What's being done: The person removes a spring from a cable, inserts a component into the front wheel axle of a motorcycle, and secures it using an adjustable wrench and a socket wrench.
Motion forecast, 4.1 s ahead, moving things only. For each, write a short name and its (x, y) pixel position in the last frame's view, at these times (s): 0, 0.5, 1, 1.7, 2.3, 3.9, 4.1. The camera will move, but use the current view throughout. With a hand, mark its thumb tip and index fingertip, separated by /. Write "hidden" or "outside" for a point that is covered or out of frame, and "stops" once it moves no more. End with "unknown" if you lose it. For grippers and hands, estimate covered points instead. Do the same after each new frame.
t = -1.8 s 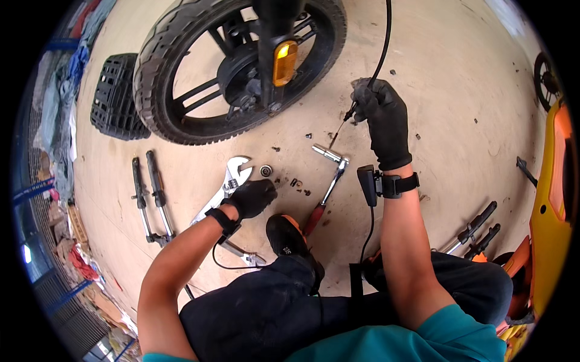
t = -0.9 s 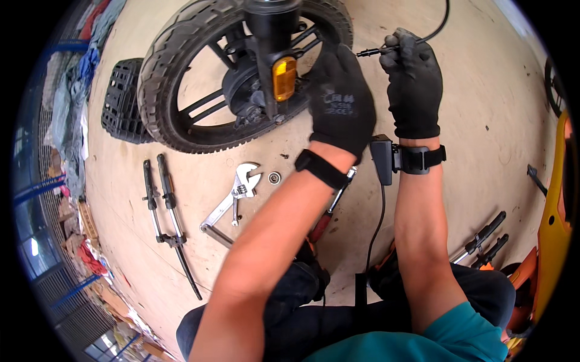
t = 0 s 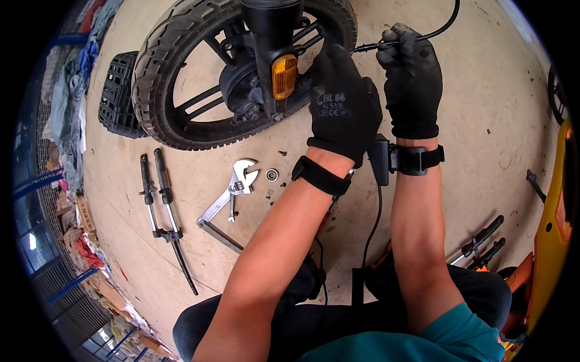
black brake cable with threaded rod end: (365, 48) (342, 52) (332, 56) (301, 60) (298, 79) (295, 91) (294, 101)
left hand: (365, 82)/(340, 50) (365, 113)/(338, 71) (302, 149)/(288, 114) (303, 107)/(302, 105) (297, 120)/(295, 119) (287, 126)/(285, 129) (293, 132)/(293, 135)
right hand: (409, 37)/(395, 30) (377, 40)/(370, 30) (354, 35)/(350, 30) (318, 43)/(315, 34) (305, 67)/(305, 55) (298, 114)/(290, 116) (296, 108)/(290, 100)

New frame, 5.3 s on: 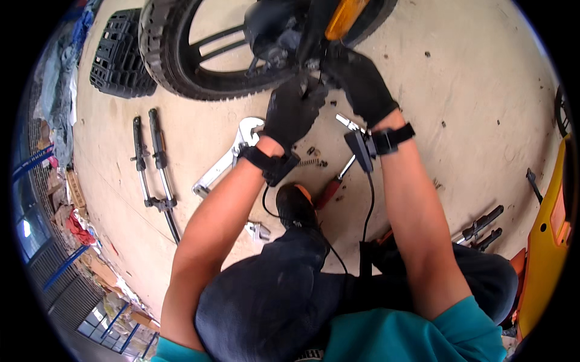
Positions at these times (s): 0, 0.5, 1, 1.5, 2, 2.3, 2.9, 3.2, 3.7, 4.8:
black brake cable with threaded rod end: hidden (330, 76) (330, 76) (324, 77) (323, 72) (324, 61) (319, 67) (321, 70) (317, 70) (326, 56)
long metal coil spring: (308, 162) (307, 162) (306, 157) (299, 124) (300, 129) (298, 103) (296, 103) (300, 105) (295, 114) (326, 72)
left hand: (326, 93)/(321, 92) (290, 164)/(289, 158) (299, 163)/(300, 156) (298, 137)/(312, 132) (283, 121)/(291, 108) (266, 115)/(273, 101) (267, 118)/(276, 105) (253, 117)/(277, 105) (279, 117)/(293, 99) (320, 84)/(330, 88)

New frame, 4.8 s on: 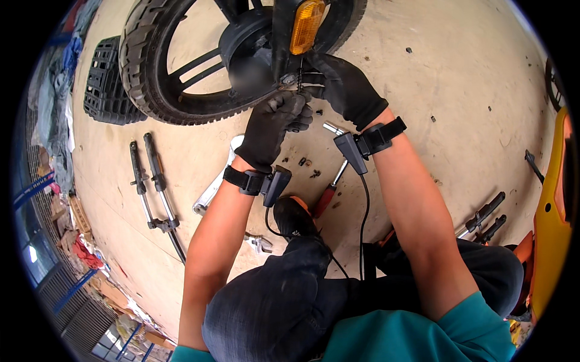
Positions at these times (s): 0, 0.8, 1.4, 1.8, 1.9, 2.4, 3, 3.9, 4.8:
black brake cable with threaded rod end: (301, 68) (300, 69) (300, 63) (298, 58) (304, 53) (301, 57) (300, 60) (295, 87) hidden
left hand: (297, 98)/(309, 100) (296, 109)/(306, 111) (290, 107)/(299, 103) (285, 108)/(295, 97) (285, 106)/(295, 95) (277, 105)/(286, 95) (282, 98)/(296, 103) (290, 99)/(294, 105) (306, 101)/(303, 95)
right hand: (313, 78)/(300, 59) (308, 59)/(297, 52) (310, 59)/(304, 46) (313, 44)/(309, 32) (314, 38)/(309, 30) (317, 31)/(318, 29) (320, 32)/(318, 28) (301, 66)/(297, 72) (298, 64)/(293, 68)

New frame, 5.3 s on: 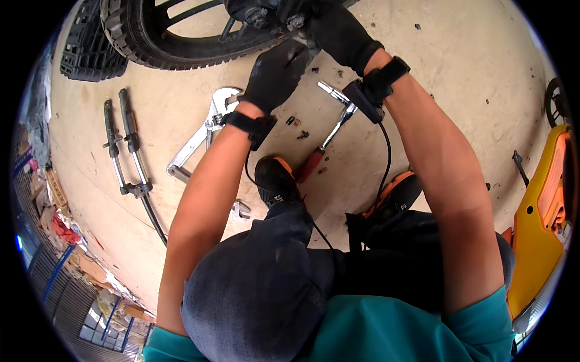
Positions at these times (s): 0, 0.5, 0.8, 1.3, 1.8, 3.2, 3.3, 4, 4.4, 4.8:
small metal barrel pin: (291, 119) (283, 101) (277, 89) (266, 66) hidden hidden hidden hidden hidden hidden
left hand: (304, 59)/(301, 53) (291, 120)/(290, 109) (291, 126)/(294, 114) (267, 63)/(273, 58) (265, 46)/(267, 32) (257, 43)/(260, 33) (253, 42)/(259, 32) (259, 40)/(269, 26) (278, 44)/(278, 40) (282, 43)/(274, 44)
right hand: (307, 17)/(302, 16) (307, 17)/(305, 26) (306, 16)/(300, 24) (307, 6)/(298, 13) (305, 9)/(296, 13) (297, 7)/(292, 8) (298, 6)/(293, 6) (306, 4)/outside (303, 7)/(294, 7) (303, 8)/(294, 7)

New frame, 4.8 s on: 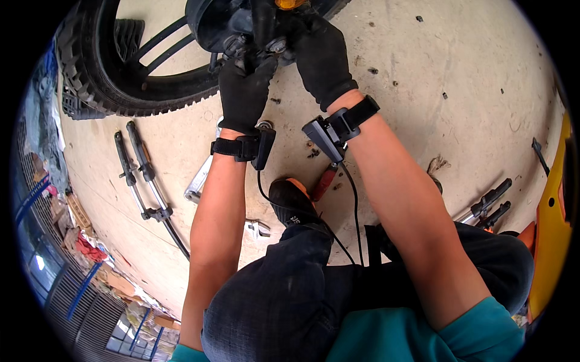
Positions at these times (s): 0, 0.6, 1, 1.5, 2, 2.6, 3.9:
left hand: (274, 63)/(266, 66) (276, 63)/(264, 67) (276, 62)/(265, 67) (270, 61)/(266, 61) (272, 63)/(261, 70) (253, 66)/(263, 52) (253, 66)/(258, 56)
right hand: (288, 23)/(278, 23) (286, 23)/(279, 24) (288, 24)/(280, 22) (290, 22)/(283, 13) (288, 21)/(281, 17) (290, 21)/(282, 9) (287, 24)/(283, 28)

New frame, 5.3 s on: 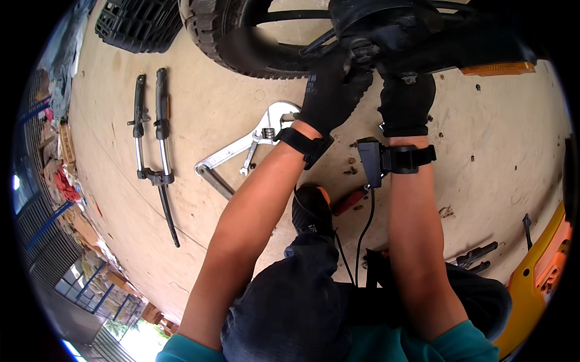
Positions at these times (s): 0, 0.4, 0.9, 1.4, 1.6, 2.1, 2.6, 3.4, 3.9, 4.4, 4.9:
left hand: (369, 76)/(368, 58) (367, 80)/(367, 55) (369, 77)/(368, 56) (371, 78)/(366, 58) (372, 79)/(366, 61) (369, 78)/(361, 68) (358, 71)/(368, 70) (369, 68)/(368, 65) (363, 69)/(361, 64) (361, 67)/(356, 66) (362, 69)/(354, 70)
right hand: (385, 60)/(387, 52) (379, 67)/(387, 55) (380, 67)/(386, 56) (389, 65)/(391, 52) (396, 64)/(393, 54) (388, 71)/(390, 51) (389, 65)/(388, 55) (392, 51)/(383, 44) (394, 51)/(385, 46) (399, 48)/(393, 47) (391, 48)/(383, 47)

